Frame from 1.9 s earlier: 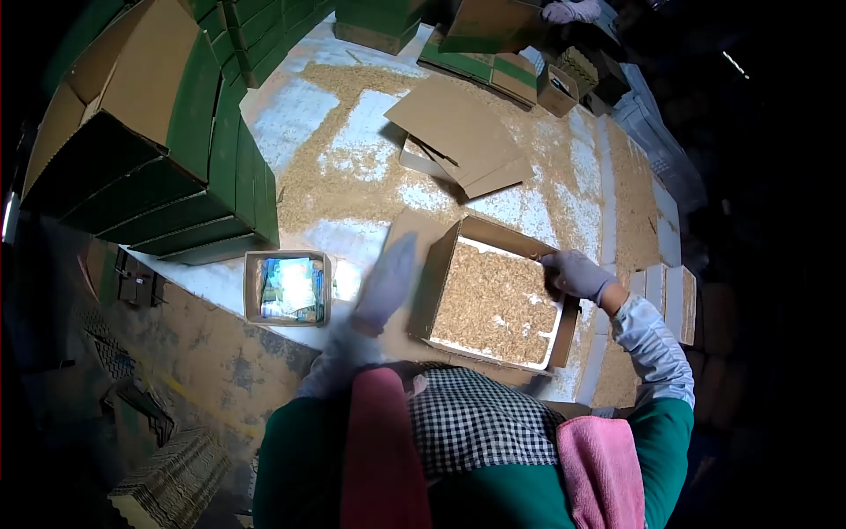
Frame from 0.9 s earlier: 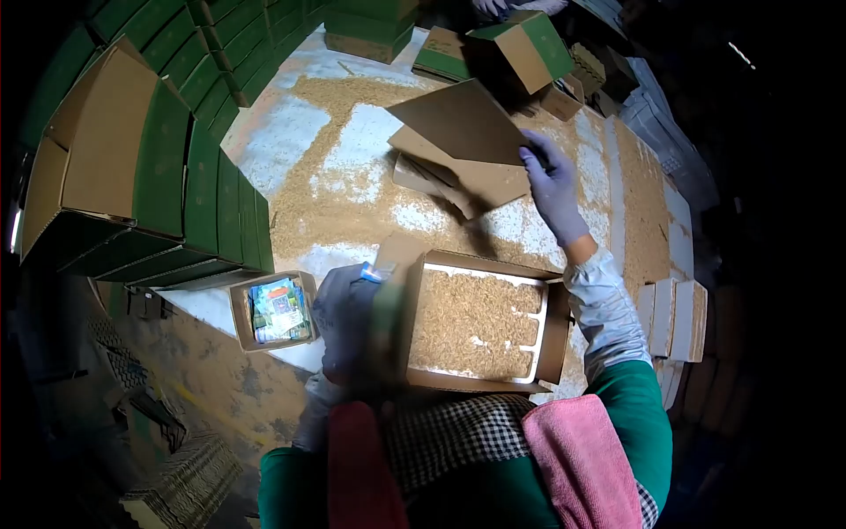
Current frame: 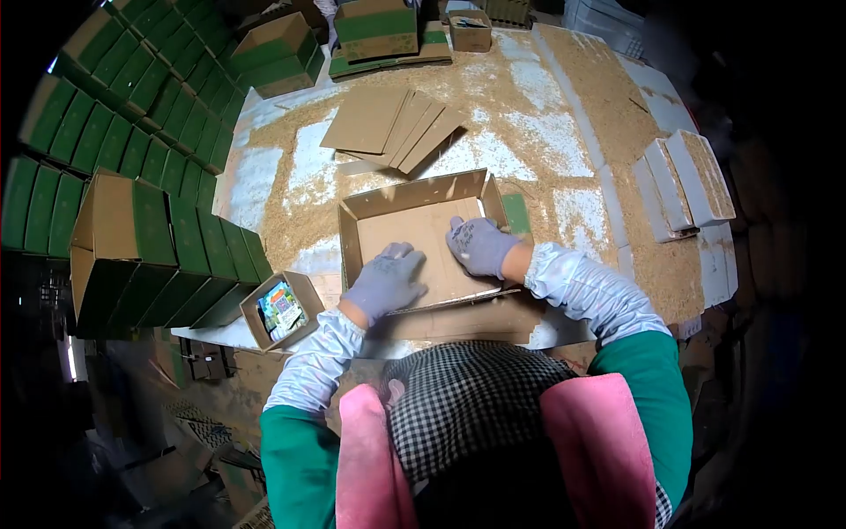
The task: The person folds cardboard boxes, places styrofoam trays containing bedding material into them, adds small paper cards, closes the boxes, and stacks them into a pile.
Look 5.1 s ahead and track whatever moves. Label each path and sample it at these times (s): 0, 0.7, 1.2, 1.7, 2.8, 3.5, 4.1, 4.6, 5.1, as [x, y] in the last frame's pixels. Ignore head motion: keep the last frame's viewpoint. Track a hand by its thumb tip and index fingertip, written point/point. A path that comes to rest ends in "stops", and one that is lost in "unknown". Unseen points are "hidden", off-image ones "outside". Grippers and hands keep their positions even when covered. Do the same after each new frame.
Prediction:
green and brown cardboard box: [426, 241] [409, 252] [97, 161] [92, 231] stops
green and brown cardboard box: hidden hidden [280, 316] [280, 316] [484, 245] [441, 256] [420, 237] [455, 250] [447, 246]
styrofoam tray with bedding: [360, 163] [360, 163] [360, 163] [360, 163] [360, 163] [360, 163] [360, 163] [386, 164] [318, 160]
pile of cardboard sheets: [391, 128] [391, 128] [391, 128] [391, 128] [391, 128] [391, 128] [391, 128] [391, 128] [373, 149]
left hand: [415, 289]/[417, 259] [378, 269]/[363, 243] [88, 307]/[90, 295] [110, 314]/[98, 316] [448, 283]/[453, 222] [435, 257]/[424, 213] [373, 213]/[363, 189] [373, 161]/[373, 163] [329, 150]/[323, 163]
right hand: [463, 263]/[457, 244] [456, 252]/[464, 221] [142, 123]/[153, 97] [130, 234]/[147, 187] [464, 191]/[524, 149] [512, 236]/[525, 207] [456, 242]/[457, 192] [521, 234]/[524, 214] [519, 232]/[525, 213]

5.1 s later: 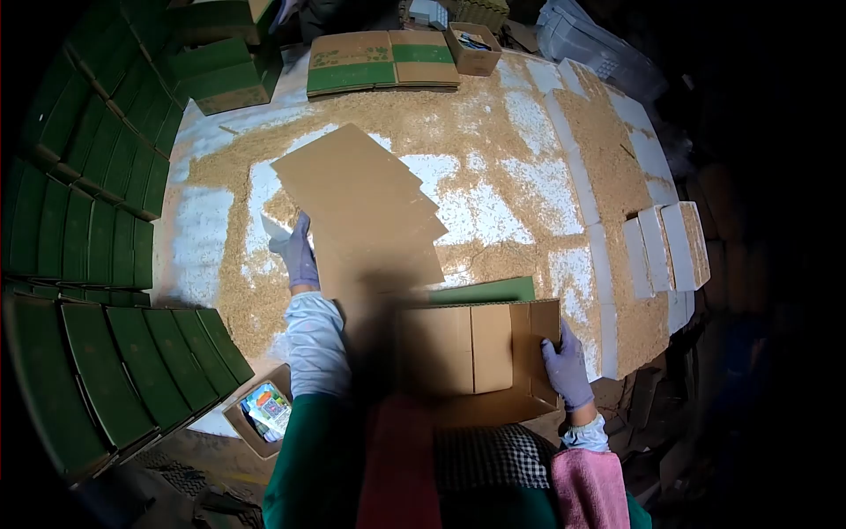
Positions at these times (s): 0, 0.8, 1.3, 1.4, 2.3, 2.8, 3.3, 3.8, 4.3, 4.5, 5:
green and brown cardboard box: [476, 360] [437, 370] [437, 370] [437, 370] [437, 370] [437, 370] [437, 370] [430, 357] [425, 351] [412, 374] hidden
styrofoam tray with bedding: [288, 225] [452, 281] [450, 365] [446, 360] [432, 350] [432, 350] hidden hidden hidden hidden hidden
brown cardboard sheet: hidden hidden hidden hidden [593, 251] [422, 369] [429, 361] [438, 364] hidden hidden hidden
pile of cardboard sheets: [360, 212] [404, 193] [431, 183] stops
left hand: [303, 213]/[292, 223] [384, 364]/[394, 321] [399, 387]/[387, 366] [398, 384]/[380, 366] [283, 411]/[261, 408] [374, 433]/[370, 422] [424, 417]/[405, 399] [417, 405]/[393, 370] [408, 387]/[370, 358] [370, 411]/[339, 369] unknown
right hand: [548, 341]/[552, 318] [501, 311]/[499, 288] [520, 311]/[511, 291] [510, 290]/[501, 268] [615, 316]/[611, 281] [514, 383]/[511, 346] [499, 371]/[496, 359] [563, 310]/[561, 295] [475, 337]/[489, 288] [487, 378]/[470, 320] unknown

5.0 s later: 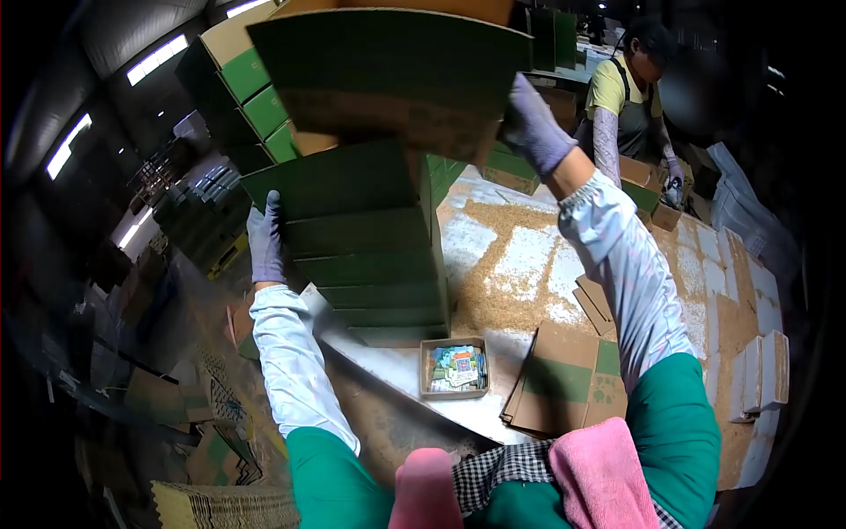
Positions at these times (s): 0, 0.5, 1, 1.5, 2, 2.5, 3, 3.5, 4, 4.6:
green and brown cardboard box: [390, 79] [378, 131] stops
green and brown cardboard box: [568, 384] [568, 384] [641, 399] [681, 401] [698, 403] [693, 421] [720, 400] [639, 404] [635, 391] [656, 403]
styrofoam tray with bedding: [776, 368] [776, 368] [776, 368] [776, 368] [776, 368] [776, 368] [776, 368] [773, 371] [764, 395] [684, 402]
left hand: [270, 191]/[273, 187] [457, 334]/[447, 306] [581, 408]/[569, 384] [607, 412]/[598, 384] [678, 415]/[702, 387] [699, 387]/[697, 374] [628, 370]/[624, 366] [642, 375]/[644, 342] [651, 358]/[648, 332] [669, 357]/[663, 337]
right hand: [492, 71]/[473, 76] [586, 293]/[600, 271] [660, 446]/[679, 433] [703, 441]/[723, 416] [713, 389]/[734, 366] [709, 426]/[725, 404] [713, 406]/[712, 396] [777, 389]/[772, 401] [772, 425]/[762, 422] [722, 399]/[723, 387]

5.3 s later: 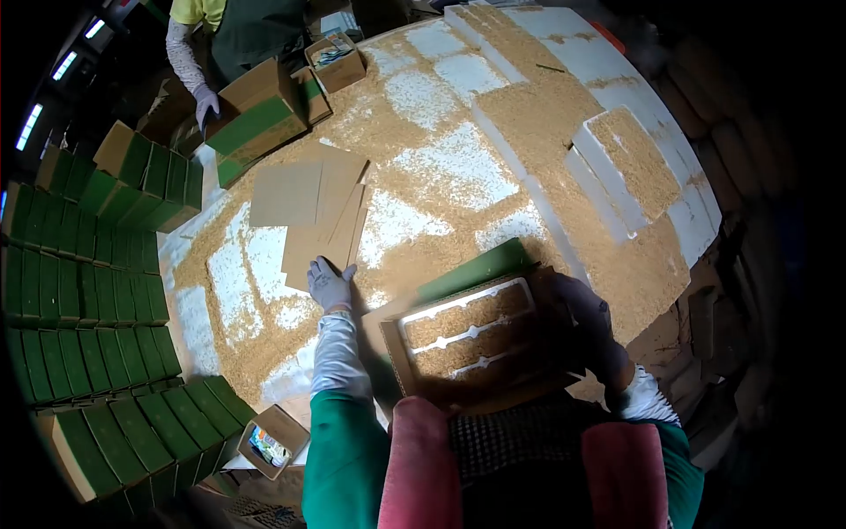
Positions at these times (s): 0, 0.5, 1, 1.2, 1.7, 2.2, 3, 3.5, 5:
styrofoam tray with bedding: [469, 331] [476, 352] [476, 352] [476, 352] [476, 352] [476, 352] hidden hidden hidden
brown cardboard sheet: [321, 251] [402, 295] [527, 217] [541, 237] [538, 279] [478, 367] [478, 353] hidden hidden
small colorful paper card: hidden hidden [265, 436] [265, 440] [480, 393] hidden hidden hidden hidden
small colorful paper card: hidden hidden hidden hidden [481, 326] [406, 324] [312, 316] stops
left hand: [354, 268]/[316, 258] [360, 376]/[346, 350] [279, 437]/[268, 441] [270, 441]/[269, 446] [462, 396]/[456, 387] [267, 418]/[270, 415] [470, 376]/[457, 336] [429, 381]/[397, 353] unknown
right hand: [539, 317]/[539, 292] [496, 280]/[456, 267] [575, 316]/[571, 292] [582, 330]/[576, 303] [583, 378]/[579, 355] [522, 394]/[491, 390] [535, 364]/[530, 333] [506, 362]/[505, 310] [200, 403]/[209, 406]

